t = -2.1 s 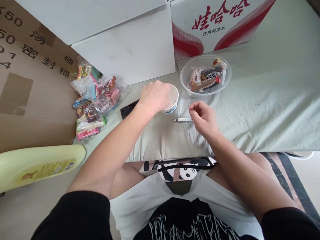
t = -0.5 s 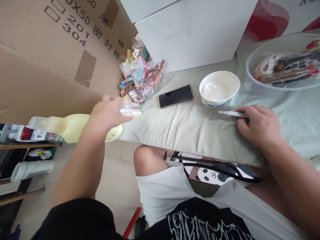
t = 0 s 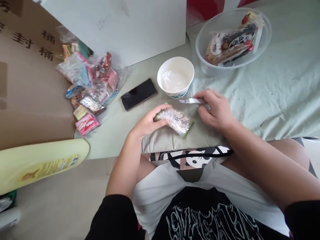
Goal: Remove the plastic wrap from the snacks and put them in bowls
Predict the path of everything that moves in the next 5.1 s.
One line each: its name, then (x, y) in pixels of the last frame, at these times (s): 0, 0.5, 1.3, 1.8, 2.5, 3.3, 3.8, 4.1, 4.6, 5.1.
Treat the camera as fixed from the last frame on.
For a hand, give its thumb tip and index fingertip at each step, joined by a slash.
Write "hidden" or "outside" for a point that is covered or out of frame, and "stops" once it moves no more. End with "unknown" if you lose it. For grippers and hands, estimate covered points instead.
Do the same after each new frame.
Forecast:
green-edged snack bar packets: (175, 121) (161, 102) (163, 111) (171, 120) (174, 114) (175, 110) (175, 112) (175, 112) (175, 116) (172, 112)
clear plastic wrap: (175, 121) (161, 102) (164, 111) (167, 119) (168, 113) (169, 111) (169, 112) (169, 114) (170, 127) (169, 124)
white utility knife: (198, 101) (191, 99) (203, 94) (201, 91) stops
left hand: (169, 120)/(172, 108) (160, 110)/(151, 97) (157, 116)/(152, 103) (150, 108)/(149, 110) (156, 114)/(152, 104) (145, 113)/(147, 121) (149, 113)/(149, 124) (143, 116)/(154, 131) (175, 128)/(170, 113) (166, 121)/(165, 107)
right hand: (201, 107)/(192, 102) (191, 105)/(182, 96) (208, 99)/(201, 97) (181, 127)/(175, 118) (193, 115)/(189, 114) (196, 106)/(194, 110) (195, 109)/(189, 110) (196, 109)/(192, 113) (187, 125)/(191, 131) (186, 121)/(186, 125)

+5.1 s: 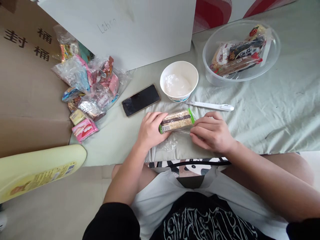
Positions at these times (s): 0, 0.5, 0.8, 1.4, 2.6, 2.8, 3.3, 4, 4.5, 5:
green-edged snack bar packets: (177, 121) (173, 121) (173, 120) (170, 120) (169, 121) (169, 120) (170, 121) (167, 115) stops
clear plastic wrap: (174, 135) (175, 133) (175, 131) (174, 130) (171, 131) (171, 132) (174, 132) (175, 128) (175, 129) (173, 132)
left hand: (168, 129)/(169, 115) (170, 134)/(165, 115) (168, 129)/(164, 114) (165, 129)/(162, 116) (164, 129)/(161, 116) (164, 129)/(162, 117) (164, 130)/(163, 117) (163, 124)/(158, 115) stops
right hand: (191, 132)/(191, 136) (196, 121)/(196, 124) (195, 120)/(196, 122) (202, 118)/(194, 109) (200, 121)/(194, 121) (199, 122)/(195, 124) (199, 118)/(201, 123) (199, 120)/(204, 126) (197, 122)/(202, 129) (191, 127)/(197, 133)

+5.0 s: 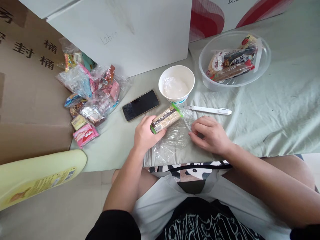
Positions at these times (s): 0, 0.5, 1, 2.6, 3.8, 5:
green-edged snack bar packets: (166, 119) (168, 120) (170, 122) (183, 123) (181, 148) (258, 56)
clear plastic wrap: (173, 136) (172, 137) (173, 138) (179, 133) (165, 135) (177, 124)
left hand: (163, 129)/(158, 119) (164, 129)/(159, 118) (164, 131)/(160, 119) (168, 125)/(167, 129) (157, 113)/(161, 127) (144, 111)/(140, 121)
right hand: (190, 131)/(197, 137) (189, 133)/(196, 138) (187, 136)/(192, 140) (186, 130)/(187, 115) (189, 134)/(185, 127) (242, 73)/(254, 32)

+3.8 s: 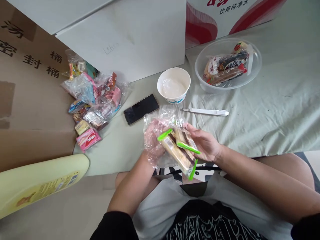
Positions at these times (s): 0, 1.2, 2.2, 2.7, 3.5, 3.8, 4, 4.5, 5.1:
green-edged snack bar packets: (181, 149) (248, 60) (239, 67) stops
clear plastic wrap: (165, 137) (176, 126) (169, 129) (165, 132) (172, 126) (170, 128) stops
left hand: (157, 116)/(161, 129) (144, 115)/(140, 124) (150, 123)/(146, 120) (134, 118)/(134, 125) (136, 117)/(145, 117) (144, 122)/(144, 116) (146, 125)/(143, 116) (145, 124)/(142, 120) (147, 124)/(145, 121)
right hand: (188, 135)/(184, 129) (235, 76)/(241, 40) (194, 124)/(188, 116) (195, 124)/(194, 110) (203, 119)/(201, 118) (200, 126)/(194, 126) (197, 125)/(192, 121) (198, 123)/(194, 123) (197, 124)/(193, 125)

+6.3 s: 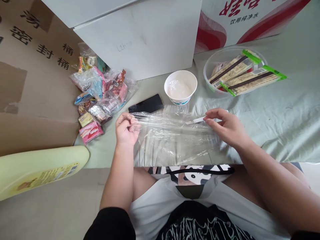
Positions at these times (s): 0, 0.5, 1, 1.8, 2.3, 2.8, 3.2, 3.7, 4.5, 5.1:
clear plastic wrap: (171, 133) (169, 131) (172, 134) (155, 135) (158, 142) (170, 145) (165, 141) (173, 131) (174, 132) (177, 136)
left hand: (134, 125)/(130, 121) (142, 126)/(139, 102) (134, 136)/(131, 138) (124, 138)/(128, 142) (118, 142)/(127, 146) (121, 143)/(128, 147) (124, 144)/(129, 148) (146, 131)/(143, 135) (136, 116)/(138, 120) (135, 116)/(139, 117)
right hand: (205, 120)/(204, 116) (200, 126)/(197, 121) (199, 125)/(195, 124) (194, 139)/(183, 131) (196, 138)/(184, 132) (208, 136)/(194, 135) (196, 146)/(185, 143) (200, 124)/(201, 126) (207, 121)/(204, 123) (211, 119)/(211, 123)

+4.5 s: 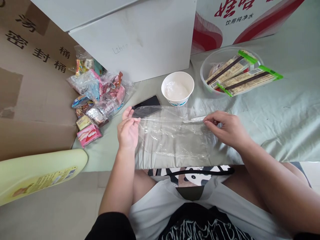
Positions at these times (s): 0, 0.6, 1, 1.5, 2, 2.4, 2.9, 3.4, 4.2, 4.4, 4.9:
clear plastic wrap: (173, 133) (175, 137) (178, 133) (176, 150) (179, 131) (178, 132) (178, 127) (175, 132) (174, 131) (174, 131) (175, 137)
left hand: (134, 118)/(136, 122) (132, 118)/(136, 119) (142, 123)/(143, 116) (163, 132)/(166, 125) (141, 117)/(145, 111) (177, 138)/(162, 113) (175, 137)/(157, 111) (175, 137)/(176, 131) (170, 134)/(174, 122) (171, 134)/(173, 121) (171, 134)/(175, 133)
right hand: (205, 122)/(202, 124) (209, 120)/(209, 124) (210, 123)/(206, 126) (182, 145)/(176, 126) (195, 130)/(201, 127) (189, 135)/(190, 128) (193, 132)/(190, 133) (185, 139)/(178, 128) (185, 140)/(179, 128) (185, 140)/(179, 127) (185, 139)/(179, 133)

